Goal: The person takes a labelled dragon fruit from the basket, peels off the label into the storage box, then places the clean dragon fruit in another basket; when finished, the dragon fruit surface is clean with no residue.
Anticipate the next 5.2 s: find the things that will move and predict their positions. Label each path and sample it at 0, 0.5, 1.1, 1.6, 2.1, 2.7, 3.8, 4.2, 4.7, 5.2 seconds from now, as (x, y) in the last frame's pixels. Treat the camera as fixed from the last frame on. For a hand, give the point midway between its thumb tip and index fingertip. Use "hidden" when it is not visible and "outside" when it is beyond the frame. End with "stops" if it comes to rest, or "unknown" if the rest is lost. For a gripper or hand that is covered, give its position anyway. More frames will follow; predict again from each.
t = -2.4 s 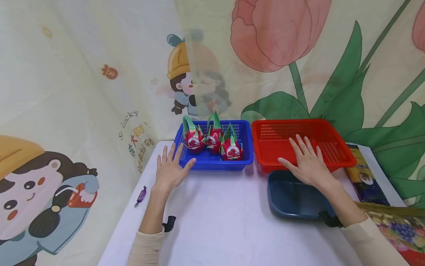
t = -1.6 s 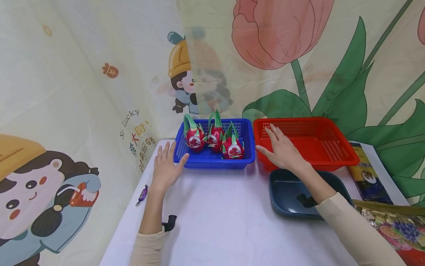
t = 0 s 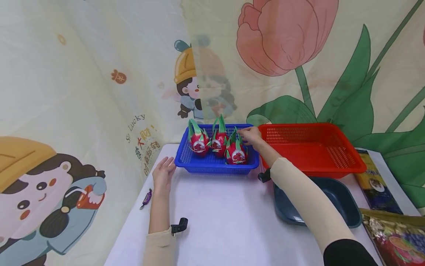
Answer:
red dragon fruit: (236, 152) (236, 153) (238, 151) (238, 148) (238, 152) (239, 163) (245, 197) stops
round red and white fruit label: (238, 157) (238, 157) (240, 155) (240, 150) (243, 155) (245, 169) (250, 206) (250, 208) (246, 203) (244, 204)
right hand: (238, 132) (237, 136) (242, 131) (246, 122) (247, 124) (249, 135) (253, 168) (252, 172) stops

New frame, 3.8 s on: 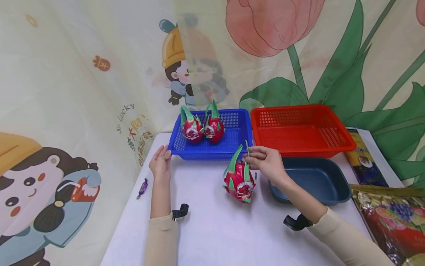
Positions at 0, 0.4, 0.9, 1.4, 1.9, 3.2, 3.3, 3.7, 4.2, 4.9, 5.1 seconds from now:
left hand: (164, 148) (165, 148) (164, 148) (162, 152) (210, 158) (230, 167) (229, 168) (226, 166) (224, 163) stops
right hand: (247, 153) (246, 158) (245, 156) (243, 157) (251, 155) (245, 182) stops

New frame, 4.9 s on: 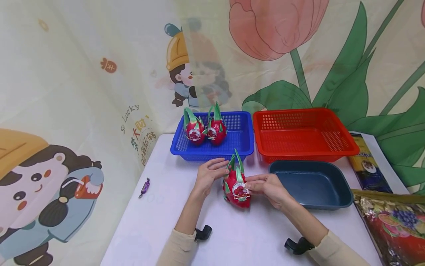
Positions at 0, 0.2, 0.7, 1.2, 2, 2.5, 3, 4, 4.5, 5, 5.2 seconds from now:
round red and white fruit label: (241, 192) (241, 191) (245, 184) (269, 171) (284, 173) (281, 176) (281, 182) stops
right hand: (245, 182) (244, 182) (250, 175) (276, 163) (288, 165) (285, 169) (289, 172) (291, 169) (277, 162) (257, 160) (251, 160)

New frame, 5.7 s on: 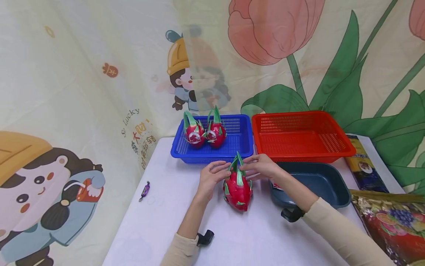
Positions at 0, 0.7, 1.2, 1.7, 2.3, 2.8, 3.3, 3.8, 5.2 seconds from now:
red dragon fruit: (238, 190) (239, 192) (247, 186) (260, 168) (271, 149) (275, 134) (274, 129) (272, 129) (267, 131)
left hand: (227, 167) (227, 167) (223, 164) (231, 162) (246, 162) (255, 157) (259, 156) stops
right hand: (241, 165) (241, 166) (252, 160) (268, 142) (282, 123) (287, 113) (290, 109) (285, 110) (275, 113)

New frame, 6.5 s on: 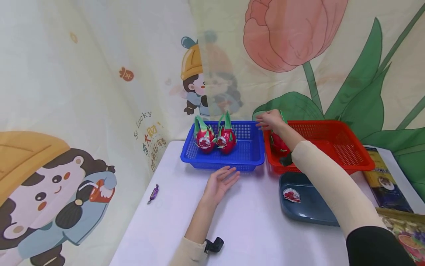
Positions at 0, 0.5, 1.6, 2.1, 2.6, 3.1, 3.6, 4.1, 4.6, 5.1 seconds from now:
red dragon fruit: (226, 140) (226, 140) (225, 141) (227, 139) (227, 138) (230, 142) (240, 151) (248, 169) (251, 187) (251, 199)
left hand: (227, 168) (214, 166) (207, 163) stops
right hand: (257, 116) (235, 118) (227, 120) (229, 118) (231, 116) (235, 117) (246, 124) (253, 140) (256, 158) (253, 170)

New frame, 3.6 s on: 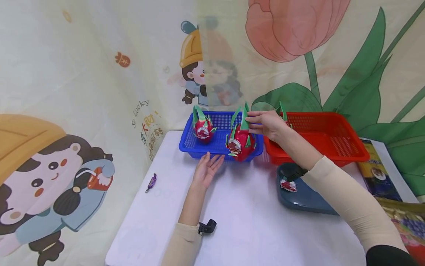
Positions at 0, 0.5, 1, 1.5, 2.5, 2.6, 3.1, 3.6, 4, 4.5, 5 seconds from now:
red dragon fruit: (240, 142) (248, 160) (250, 178) (250, 189) (252, 189) stops
left hand: (208, 152) (208, 152) (208, 152) (208, 153) (236, 164) (239, 165) (241, 166) (241, 167) stops
right hand: (246, 115) (253, 131) (255, 149) (252, 161) (258, 162) (260, 162) (264, 172) (261, 182) (260, 183) stops

